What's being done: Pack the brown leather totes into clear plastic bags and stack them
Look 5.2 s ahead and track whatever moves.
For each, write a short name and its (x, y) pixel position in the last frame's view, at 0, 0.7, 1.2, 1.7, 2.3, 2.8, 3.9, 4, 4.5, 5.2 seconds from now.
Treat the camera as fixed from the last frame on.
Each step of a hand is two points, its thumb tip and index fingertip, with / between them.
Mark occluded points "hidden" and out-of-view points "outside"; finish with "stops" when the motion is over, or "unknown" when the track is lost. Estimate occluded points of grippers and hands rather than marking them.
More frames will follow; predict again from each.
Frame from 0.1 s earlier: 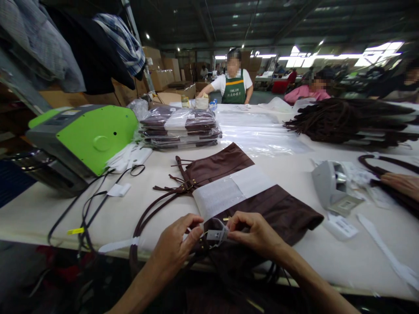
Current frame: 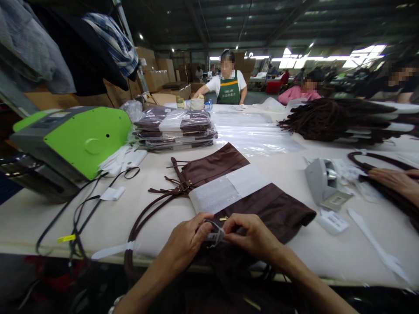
brown leather tote with white paper band: (232, 196) (233, 192) (231, 194) (231, 197) (235, 180) (236, 180) (236, 184) (237, 182) (235, 180) (230, 180)
left hand: (211, 221)/(214, 217) (221, 209)/(222, 208) (237, 215)/(238, 211) (179, 175)/(176, 171) (195, 188)/(190, 194) (205, 202)/(201, 204) (269, 180)/(269, 180) (273, 180)/(273, 180) (279, 181)/(277, 179) (274, 189)/(278, 184)
right hand: (227, 235)/(227, 236) (235, 216)/(232, 209) (249, 201)/(244, 199) (285, 235)/(295, 254) (281, 179)/(280, 180) (275, 193)/(275, 198) (285, 194)/(281, 188) (281, 188)/(276, 186) (267, 177)/(268, 179) (278, 186)/(279, 187)

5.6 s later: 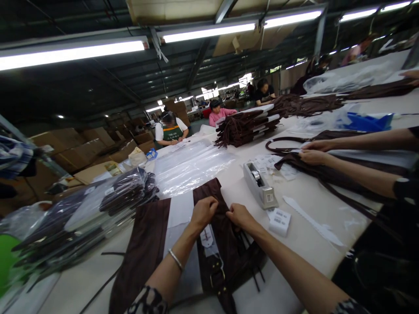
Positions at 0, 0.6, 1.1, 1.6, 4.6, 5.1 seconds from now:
brown leather tote with white paper band: (182, 242) (187, 238) (181, 244) (192, 248) (186, 245) (179, 247)
left hand: (217, 204)/(220, 204) (214, 185)/(212, 186) (147, 235)/(142, 224) (138, 259)/(134, 260) (141, 262)/(147, 259) (119, 267)/(126, 261)
right hand: (228, 212)/(229, 214) (207, 179)/(210, 169) (212, 200)/(214, 189) (227, 196)/(225, 191) unknown

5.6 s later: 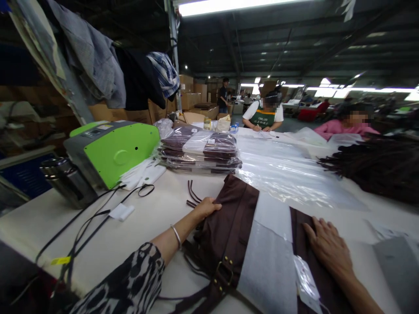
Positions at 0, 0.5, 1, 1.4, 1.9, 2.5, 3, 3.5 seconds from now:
brown leather tote with white paper band: (268, 249) (267, 253) (262, 248) (274, 261) (266, 245) stops
left hand: (223, 207)/(223, 210) (245, 188)/(245, 180) (236, 188)/(235, 183) (234, 202)/(234, 194) (236, 202)/(235, 191) (268, 180)/(268, 170) (269, 178)/(268, 175) (275, 174)/(272, 178)
right hand: (308, 231)/(311, 220) (310, 213)/(303, 206) (304, 212)/(305, 208) (308, 221)/(307, 214) (312, 193)/(314, 186) (302, 206)/(306, 201) (300, 205)/(305, 203) (304, 208)/(307, 204)

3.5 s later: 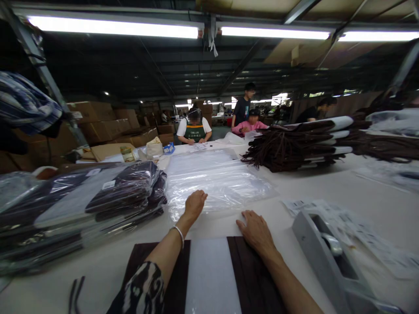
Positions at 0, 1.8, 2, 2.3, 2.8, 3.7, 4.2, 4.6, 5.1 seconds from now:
clear plastic bag: (217, 189) hidden outside (166, 275) (202, 267) (192, 301) outside outside outside

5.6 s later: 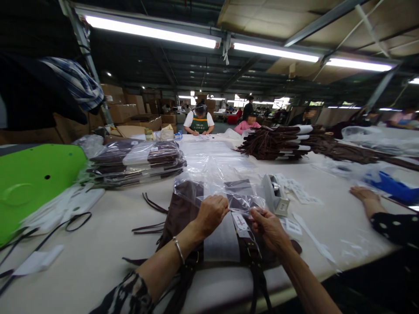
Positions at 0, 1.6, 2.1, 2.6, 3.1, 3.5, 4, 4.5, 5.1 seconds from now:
clear plastic bag: (215, 185) (187, 189) (213, 167) (214, 173) (209, 185) (213, 188) (213, 200) (221, 206) (222, 210)
right hand: (250, 210)/(253, 213) (213, 196)/(212, 190) (268, 190)/(269, 187) (242, 201)/(239, 201) (230, 187)/(230, 188) (232, 192)/(235, 186) (238, 213)/(239, 204) (248, 227)/(248, 205) (248, 216)/(245, 216)

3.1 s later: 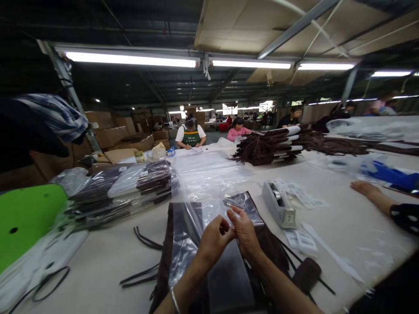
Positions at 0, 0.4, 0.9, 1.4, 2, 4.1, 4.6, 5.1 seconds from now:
brown leather tote with white paper band: (221, 253) (221, 253) (221, 253) (221, 253) (221, 253) (222, 234) (220, 220) (224, 228)
clear plastic bag: (206, 209) (211, 212) (212, 226) (223, 233) (225, 238) (214, 185) (209, 181) (216, 183)
left hand: (235, 230)/(227, 230) (222, 222)/(221, 226) (236, 238)/(227, 215) (203, 209)/(204, 210) (182, 240)/(187, 239) (177, 204)/(178, 210) (172, 193)/(174, 192) (169, 206)/(174, 208)
right hand: (229, 209)/(230, 208) (232, 215)/(235, 205) (244, 239)/(243, 226) (258, 256)/(253, 226) (255, 240)/(252, 240) (246, 196)/(246, 198) unknown

